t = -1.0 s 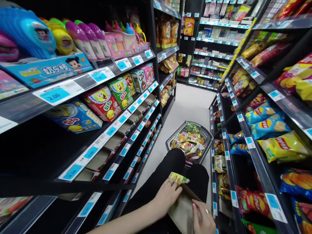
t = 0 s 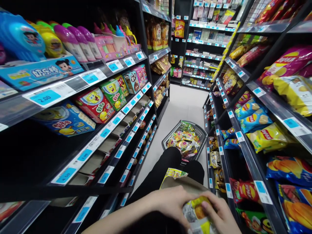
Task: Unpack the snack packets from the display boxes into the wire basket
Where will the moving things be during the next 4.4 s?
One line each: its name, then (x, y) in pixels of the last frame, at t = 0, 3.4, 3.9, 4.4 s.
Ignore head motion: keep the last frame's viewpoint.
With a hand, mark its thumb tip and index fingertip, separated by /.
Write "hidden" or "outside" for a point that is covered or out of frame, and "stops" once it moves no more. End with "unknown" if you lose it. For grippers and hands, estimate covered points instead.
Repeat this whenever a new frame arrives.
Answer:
yellow snack packet: (199, 216) (199, 206) (194, 207) hidden
left hand: outside/(201, 212) (188, 214)/(189, 196) (191, 201)/(186, 201) (176, 185)/(177, 171)

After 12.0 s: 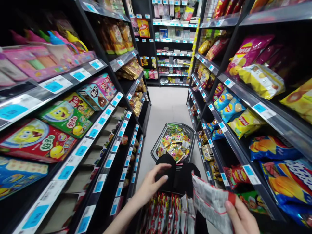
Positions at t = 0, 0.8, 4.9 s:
red and silver snack packet: (213, 203) (178, 194) (189, 193)
left hand: (169, 177)/(171, 167) (177, 199)/(181, 173) (177, 198)/(177, 178)
right hand: (221, 203)/(215, 196) (180, 187)/(177, 181) unknown

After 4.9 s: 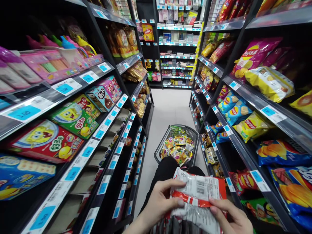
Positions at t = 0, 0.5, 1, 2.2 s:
left hand: (185, 203)/(185, 182) (184, 189)/(178, 201) (180, 197)/(186, 186) (177, 208)/(180, 196)

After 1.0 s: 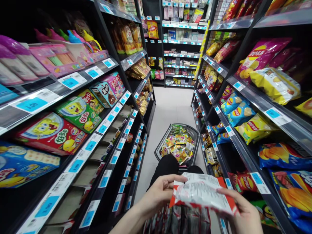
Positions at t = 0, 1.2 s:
left hand: (181, 194)/(186, 183) (176, 204)/(179, 193)

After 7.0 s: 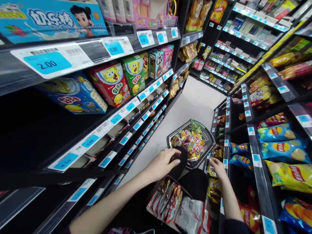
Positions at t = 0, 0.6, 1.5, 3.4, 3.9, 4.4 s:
red and silver snack packet: hidden (180, 198) (211, 192) (220, 225) (228, 213) (216, 198)
left hand: (178, 161)/(181, 155) (179, 185)/(182, 190) (203, 197)/(194, 175) (212, 209)/(206, 201) (208, 200)/(200, 208) outside/(222, 195)
right hand: (208, 154)/(208, 158) (188, 204)/(187, 190) unknown

